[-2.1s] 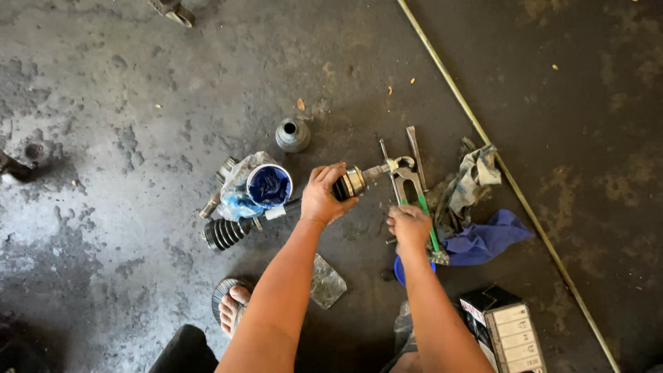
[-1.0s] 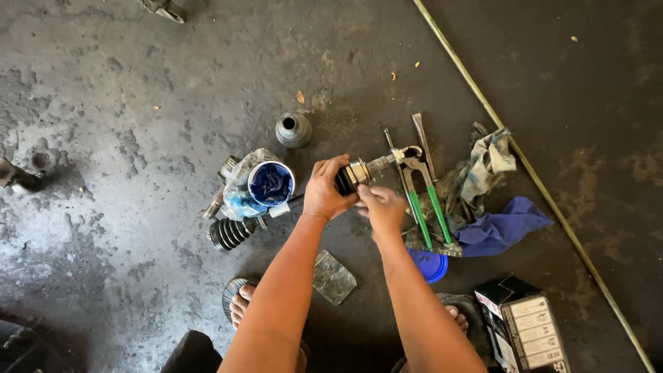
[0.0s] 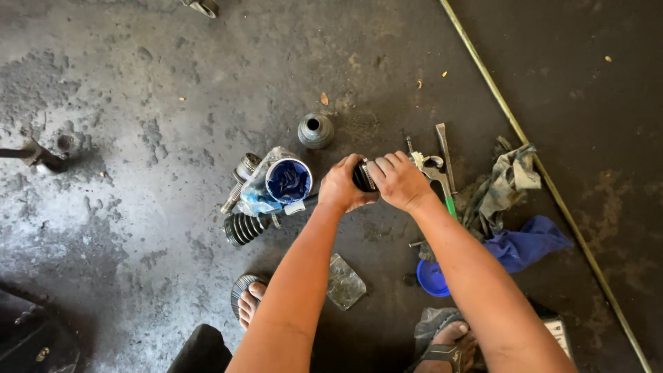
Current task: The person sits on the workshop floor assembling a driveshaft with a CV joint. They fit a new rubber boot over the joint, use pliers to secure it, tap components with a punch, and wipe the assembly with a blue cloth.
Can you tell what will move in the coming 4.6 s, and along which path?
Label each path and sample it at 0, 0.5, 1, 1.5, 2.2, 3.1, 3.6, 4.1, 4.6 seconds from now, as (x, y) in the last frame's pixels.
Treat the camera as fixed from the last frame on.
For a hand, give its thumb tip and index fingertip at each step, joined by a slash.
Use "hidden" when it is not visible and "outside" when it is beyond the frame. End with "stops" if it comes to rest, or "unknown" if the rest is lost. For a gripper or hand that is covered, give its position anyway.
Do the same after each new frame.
right hand: (377, 171)/(368, 162) (388, 154)/(381, 148) (381, 191)/(374, 177) (375, 175)/(373, 167) (371, 165)/(369, 166) (394, 173)/(389, 173) (372, 191)/(372, 176) (372, 188)/(371, 177) (379, 185)/(363, 172)

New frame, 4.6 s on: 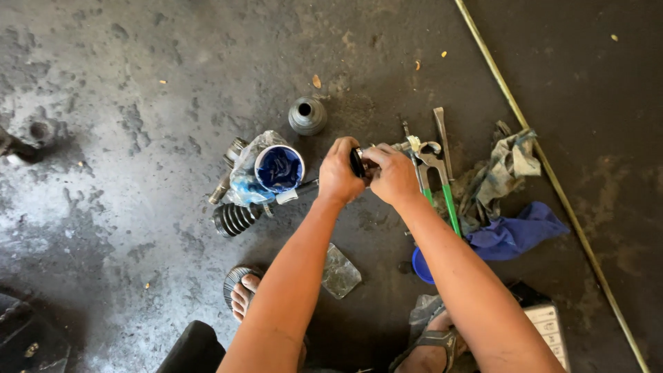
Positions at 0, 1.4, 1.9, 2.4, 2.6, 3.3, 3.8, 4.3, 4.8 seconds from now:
driveshaft with CV joint and black rubber boots: (309, 186) (330, 195) (337, 184) (336, 189) (336, 188) (339, 189) (333, 189) stops
left hand: (367, 178)/(358, 151) (393, 187)/(381, 153) (402, 180)/(387, 142) (401, 188)/(383, 149) (402, 184)/(385, 149) (401, 187)/(389, 151) (396, 180)/(386, 153) stops
right hand: (379, 172)/(362, 159) outside unknown

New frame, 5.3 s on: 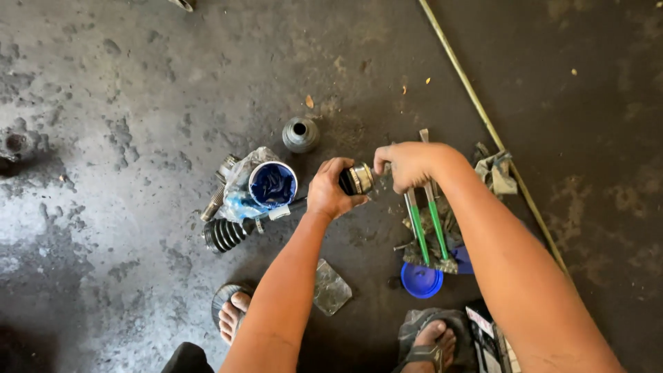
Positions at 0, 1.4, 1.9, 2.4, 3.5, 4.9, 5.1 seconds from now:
driveshaft with CV joint and black rubber boots: (300, 204) (317, 194) (318, 194) (319, 192) (324, 190) stops
left hand: (362, 201)/(348, 169) (377, 191)/(364, 155) (378, 191)/(366, 154) (380, 188)/(368, 153) (384, 185)/(371, 150) stops
right hand: (406, 199)/(384, 180) (608, 341)/(645, 273) (602, 342)/(623, 277) (597, 335)/(616, 272) (598, 330)/(614, 267) outside outside

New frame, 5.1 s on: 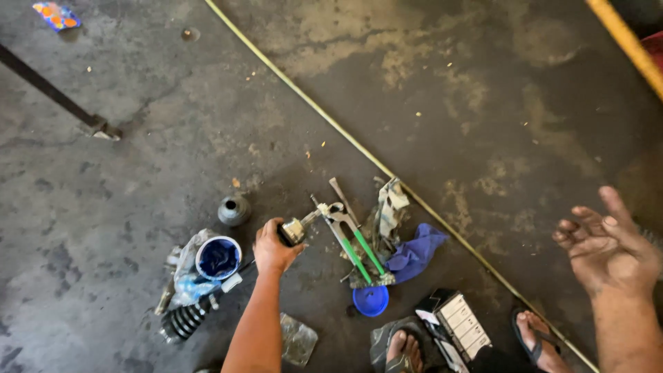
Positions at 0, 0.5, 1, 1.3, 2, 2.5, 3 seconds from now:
right hand: (609, 225)/(608, 191) (634, 207)/(628, 217) outside/(648, 222) outside outside outside (428, 273)/(403, 246)

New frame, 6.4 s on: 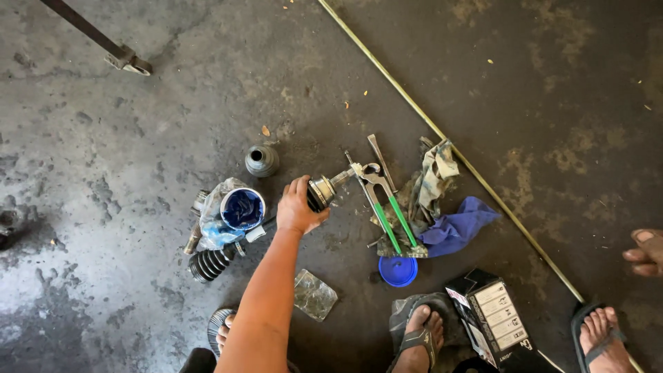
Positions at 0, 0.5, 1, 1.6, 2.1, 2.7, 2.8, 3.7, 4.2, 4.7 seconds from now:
green-handled pincer pliers: (384, 202) (384, 202) (384, 202) (384, 202) (384, 202) (378, 205) (383, 203) (365, 193) (378, 175) (375, 184)
left hand: (326, 213)/(308, 178) (326, 218)/(310, 184) (327, 217)/(308, 182) (319, 211)/(307, 183) (322, 217)/(307, 184) (324, 218)/(306, 184) (324, 218)/(307, 184) (327, 214)/(301, 173) (365, 196)/(358, 180) (335, 193)/(312, 164)

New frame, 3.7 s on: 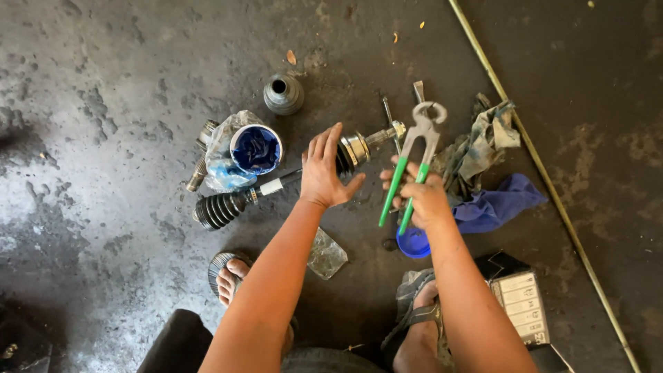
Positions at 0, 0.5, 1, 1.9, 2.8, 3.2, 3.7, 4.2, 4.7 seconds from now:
green-handled pincer pliers: (413, 162) (438, 147) (431, 157) (441, 171) (438, 169) (438, 176) (453, 183) (445, 165) (438, 162)
left hand: (362, 179)/(340, 125) (417, 173)/(411, 149) (379, 160)/(356, 119) (373, 178)/(356, 142) stops
right hand: (402, 194)/(396, 158) (430, 188)/(431, 137) (438, 192)/(427, 133) (416, 173)/(395, 155) (435, 173)/(400, 158) (430, 177)/(398, 163) (466, 192)/(423, 170) (443, 175)/(406, 161) (431, 161)/(400, 152)

